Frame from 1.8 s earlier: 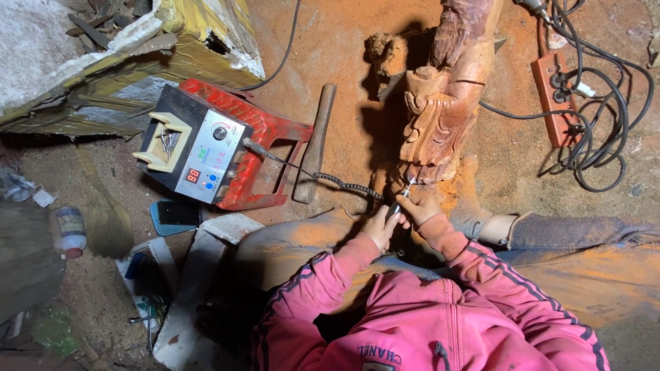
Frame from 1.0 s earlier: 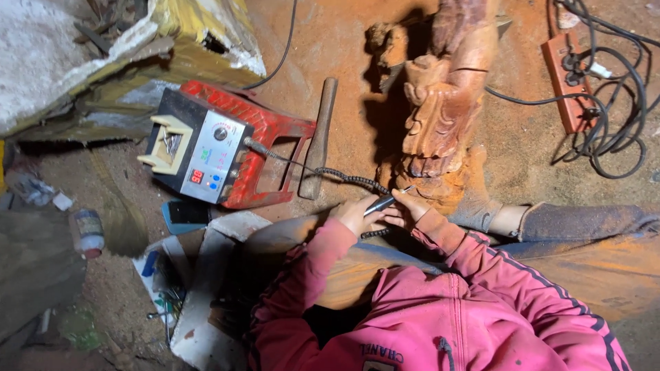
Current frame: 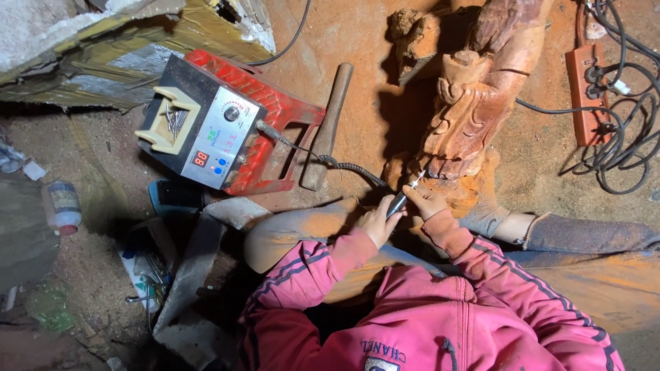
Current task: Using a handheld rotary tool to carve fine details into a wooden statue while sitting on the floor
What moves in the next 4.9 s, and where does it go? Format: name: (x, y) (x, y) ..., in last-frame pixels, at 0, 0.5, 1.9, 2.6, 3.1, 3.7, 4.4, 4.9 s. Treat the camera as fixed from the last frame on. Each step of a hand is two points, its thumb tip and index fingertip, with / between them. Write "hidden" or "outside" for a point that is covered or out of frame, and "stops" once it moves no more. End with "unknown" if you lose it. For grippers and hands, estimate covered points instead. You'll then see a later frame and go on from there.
black rotary carving handpiece: (397, 204) (388, 188) (386, 173) (387, 168) (382, 166) stops
left hand: (403, 214)/(397, 199) (386, 199)/(393, 178) (382, 180)/(394, 165) (382, 176)/(396, 160) (376, 172)/(391, 157) stops
right hand: (409, 187)/(408, 197) (401, 175)/(395, 179) (408, 167)/(393, 168) (407, 164)/(393, 163) (401, 162)/(388, 163) (406, 159)/(392, 157) (403, 159)/(387, 160) (400, 162)/(387, 161)

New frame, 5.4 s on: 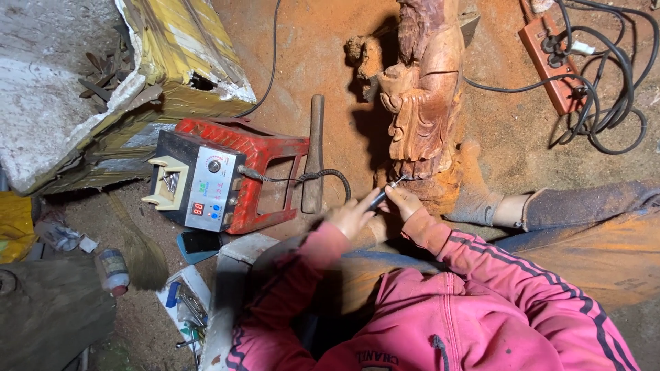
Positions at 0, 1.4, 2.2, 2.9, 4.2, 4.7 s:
black rotary carving handpiece: (376, 201) (382, 210) (373, 196) (393, 216) (448, 205) (427, 200)
left hand: (373, 214)/(379, 191) (380, 222)/(384, 199) (369, 206)/(378, 186) (384, 226)/(390, 204) (198, 163)/(183, 166) (416, 214)/(414, 199)
right hand: (386, 187)/(383, 193) (391, 193)/(389, 201) (388, 181)/(383, 189) (412, 201)/(395, 206) (455, 172)/(440, 183) (453, 159)/(433, 164)

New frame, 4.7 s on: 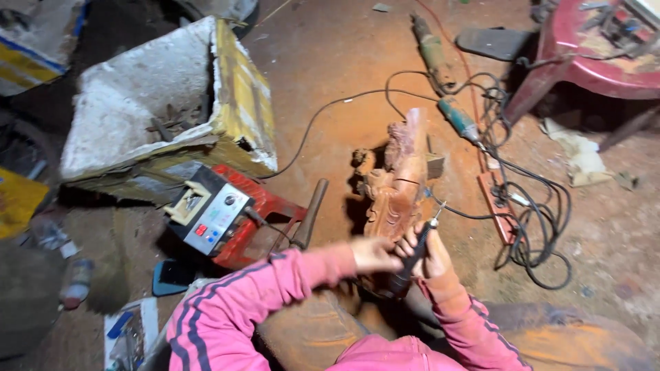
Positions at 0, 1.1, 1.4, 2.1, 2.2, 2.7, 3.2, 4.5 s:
black rotary carving handpiece: (411, 259) (413, 264) (417, 254) (424, 265) (424, 265) (424, 267) (425, 264) (441, 305)
left hand: (401, 268)/(401, 259) (414, 281)/(408, 286) (414, 275)/(408, 280) (423, 280)/(421, 285) (424, 280)/(421, 285) (430, 290)/(426, 294) (426, 293)/(419, 298) (437, 328)/(431, 332)
right hand: (435, 229)/(420, 231) (404, 249)/(418, 264) (413, 234)/(423, 251) (453, 228)/(434, 234) (453, 228)/(435, 233) (441, 236)/(426, 238) (459, 229)/(437, 224) (445, 277)/(449, 291)

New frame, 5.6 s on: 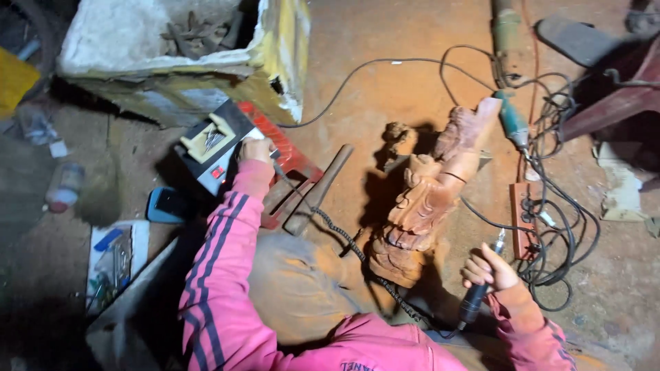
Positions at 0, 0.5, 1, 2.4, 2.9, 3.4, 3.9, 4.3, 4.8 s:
black rotary carving handpiece: (478, 289) (467, 263) (505, 239) (493, 222) (490, 219) (493, 219) (485, 222) (475, 225) (473, 245)
left hand: (265, 154)/(272, 152) (274, 163)/(272, 156) (528, 259)/(486, 231) (513, 238)/(508, 222) (510, 238)/(506, 220) (511, 244)/(507, 225) (498, 238)/(490, 219) (489, 233)/(469, 204) (479, 256)/(468, 224)
right hand: (485, 244)/(493, 269) (470, 212)/(467, 235) (489, 212)/(489, 221) (471, 201)/(481, 206) (465, 198)/(476, 202) (472, 197)/(481, 202) (469, 198)/(476, 207) (466, 198)/(469, 202) (476, 215)/(473, 221)

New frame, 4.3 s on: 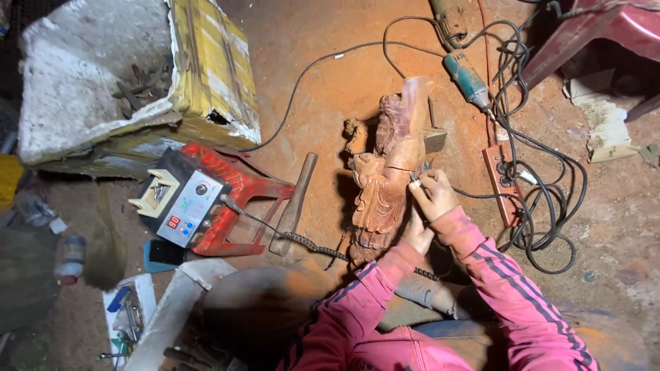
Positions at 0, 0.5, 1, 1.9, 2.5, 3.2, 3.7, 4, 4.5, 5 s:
black rotary carving handpiece: (425, 211) (431, 231) (390, 277) (391, 271) (382, 266) (431, 277) (431, 263) (435, 266) (431, 265) (429, 263)
left hand: (438, 218)/(416, 191) (437, 241)/(423, 210) (389, 280)/(389, 266) (394, 282)/(389, 271) (389, 276)/(394, 253) (449, 288)/(432, 268) (448, 265)/(447, 255) (451, 278)/(455, 276) (445, 262)/(450, 262) (443, 261)/(449, 260)
right hand: (411, 186)/(416, 189) (427, 200)/(427, 206) (397, 254)/(397, 267) (392, 258)/(401, 269) (378, 256)/(375, 271) (421, 268)/(426, 269) (420, 257)/(422, 258) (419, 260)/(420, 260) stops

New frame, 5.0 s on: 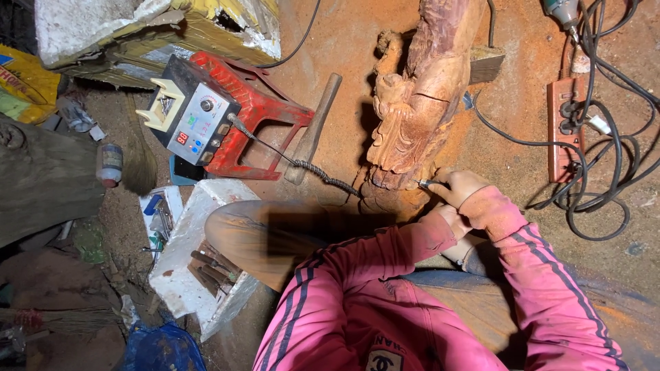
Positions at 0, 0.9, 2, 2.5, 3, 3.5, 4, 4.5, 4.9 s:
black rotary carving handpiece: (451, 193) (447, 197) (443, 198) (439, 203) (435, 209) (381, 214) (384, 202) stops
left hand: (470, 193)/(480, 193) (471, 196)/(481, 198) (462, 197)/(474, 198) (467, 218)/(476, 210) (441, 219)/(450, 213) (386, 229)/(378, 213) (379, 216)/(383, 198) (382, 220)/(381, 203) (391, 224)/(391, 205)
right hand: (427, 187)/(434, 188) (425, 192)/(432, 193) (425, 190)/(431, 192) (421, 194)/(429, 194) (414, 200)/(425, 211) (404, 208)/(393, 215) (406, 190)/(391, 197) (399, 196)/(393, 202) (403, 194)/(384, 200)

